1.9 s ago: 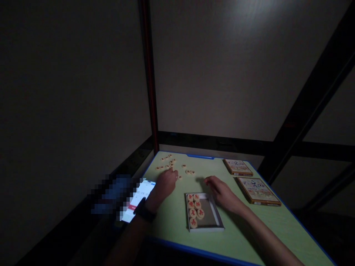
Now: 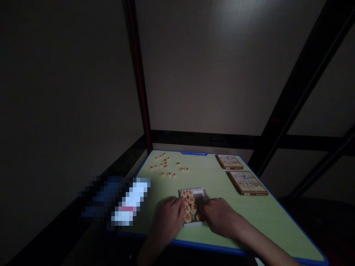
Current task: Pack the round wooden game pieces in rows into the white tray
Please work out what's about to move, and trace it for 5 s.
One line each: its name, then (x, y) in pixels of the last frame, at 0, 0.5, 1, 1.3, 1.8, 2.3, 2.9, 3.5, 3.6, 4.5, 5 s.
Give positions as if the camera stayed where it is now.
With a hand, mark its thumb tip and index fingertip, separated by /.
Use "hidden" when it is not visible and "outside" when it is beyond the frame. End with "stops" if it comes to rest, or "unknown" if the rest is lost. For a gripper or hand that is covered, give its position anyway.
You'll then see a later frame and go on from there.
round wooden piece with red character: hidden hidden hidden (203, 205) (199, 209) (199, 212) (199, 208) hidden hidden (195, 215) (195, 215)
left hand: (180, 204)/(183, 211) (179, 205)/(182, 212) (180, 206)/(183, 212) (180, 205)/(183, 213) (179, 205)/(182, 213) (179, 206)/(182, 212) (180, 205)/(182, 213) (179, 205)/(182, 212) (179, 205)/(182, 212) (183, 194)/(183, 201) (173, 183)/(175, 188)
right hand: (207, 216)/(205, 220) (200, 210)/(204, 216) (202, 206)/(199, 211) (204, 209)/(196, 214) (198, 218)/(198, 214) (205, 213)/(198, 214) (202, 214)/(199, 217) (210, 213)/(203, 216) (208, 215)/(202, 217) (208, 193)/(206, 193) (198, 193)/(194, 191)

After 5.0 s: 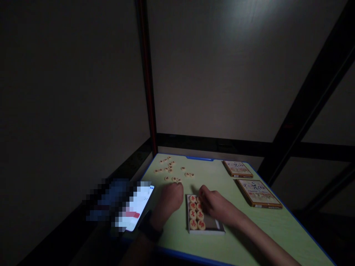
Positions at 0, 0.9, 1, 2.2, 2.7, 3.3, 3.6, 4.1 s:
round wooden piece with black character: hidden hidden hidden (195, 172) (211, 186) (215, 185) (214, 181) (208, 198)
round wooden piece with black character: hidden hidden hidden hidden hidden (200, 176) (201, 176) (199, 183)
right hand: (204, 202)/(201, 199) (202, 190)/(194, 185) (190, 174)/(183, 171) (198, 175)/(191, 173) (215, 191)/(206, 186) (209, 189)/(209, 185) (212, 184)/(208, 180) (213, 200)/(205, 198)

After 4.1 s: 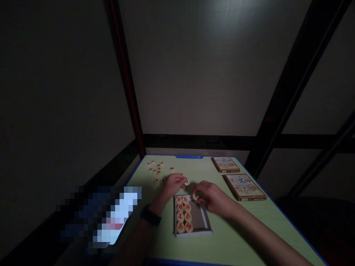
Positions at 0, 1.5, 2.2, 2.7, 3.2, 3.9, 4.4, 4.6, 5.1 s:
round wooden piece with black character: (187, 183) (193, 193) (191, 199) stops
left hand: (189, 178)/(187, 180) (189, 173)/(189, 180) (188, 178)/(190, 188) (188, 178)/(189, 189) (160, 170)/(161, 172) (160, 166)/(161, 167) (166, 172)/(169, 172) (168, 174)/(171, 173) (148, 168)/(151, 167)
right hand: (201, 199)/(193, 198) (193, 197)/(192, 195) (193, 203)/(187, 196) (194, 203)/(186, 195) (198, 192)/(191, 186) (185, 172)/(181, 173) (182, 170)/(179, 173) (183, 173)/(180, 176) (163, 164)/(159, 162)

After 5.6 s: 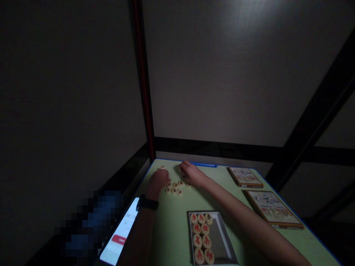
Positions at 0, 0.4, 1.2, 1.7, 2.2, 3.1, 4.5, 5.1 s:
round wooden piece with black character: hidden (207, 192) (215, 217) hidden hidden hidden hidden hidden
round wooden piece with black character: hidden hidden hidden (177, 171) (203, 193) (219, 217) hidden hidden
left hand: (167, 179)/(168, 179) (166, 179)/(169, 178) (168, 179)/(172, 177) (174, 174)/(177, 170) (201, 196)/(206, 195) (215, 228)/(214, 207) (208, 215)/(206, 212) (198, 186)/(197, 187)
right hand: (183, 173)/(179, 171) (209, 196)/(203, 194) (221, 226)/(216, 225) (220, 223)/(215, 224) (221, 221)/(214, 221) (221, 223)/(212, 219) (220, 223)/(212, 213) (219, 226)/(210, 211)

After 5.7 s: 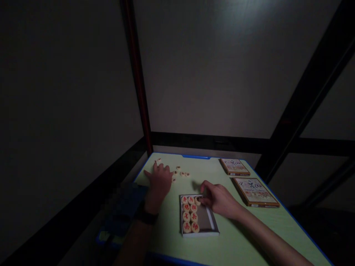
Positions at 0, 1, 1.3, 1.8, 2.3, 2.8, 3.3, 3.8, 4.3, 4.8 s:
round wooden piece with black character: hidden hidden hidden hidden hidden hidden hidden hidden (186, 170) (202, 176)
left hand: (170, 172)/(168, 169) (173, 182)/(170, 177) (174, 182)/(168, 176) (175, 182)/(173, 177) (171, 184)/(171, 179) (170, 184)/(171, 178) (165, 179)/(169, 178) (161, 176)/(165, 173) (184, 167)/(186, 169) (199, 173)/(199, 174)
right hand: (203, 200)/(201, 193) (201, 180)/(200, 177) (194, 181)/(188, 172) (185, 177)/(182, 174) (187, 178)/(183, 175) (180, 173)/(177, 174) (177, 176)/(175, 177) (175, 176)/(174, 174) (185, 171)/(185, 171) (205, 179)/(201, 174)

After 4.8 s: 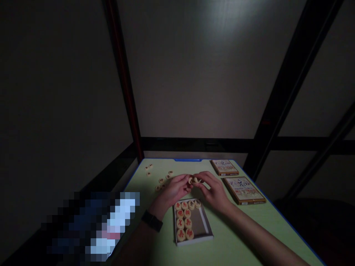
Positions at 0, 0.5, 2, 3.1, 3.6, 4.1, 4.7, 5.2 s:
round wooden piece with black character: (195, 180) (195, 187) (194, 185) (196, 183) (196, 183) (196, 188) (195, 202) (194, 212)
left hand: (191, 177)/(192, 178) (195, 187)/(196, 187) (196, 181)/(192, 183) (194, 183)/(195, 184) (193, 182)/(194, 184) (191, 178)/(194, 180) (188, 185)/(188, 193) (189, 187)/(188, 194)
right hand: (197, 183)/(193, 177) (193, 191)/(195, 185) (194, 189)/(192, 184) (195, 186)/(193, 181) (196, 187)/(193, 181) (196, 190)/(192, 184) (199, 214)/(189, 211) (195, 217)/(191, 209)

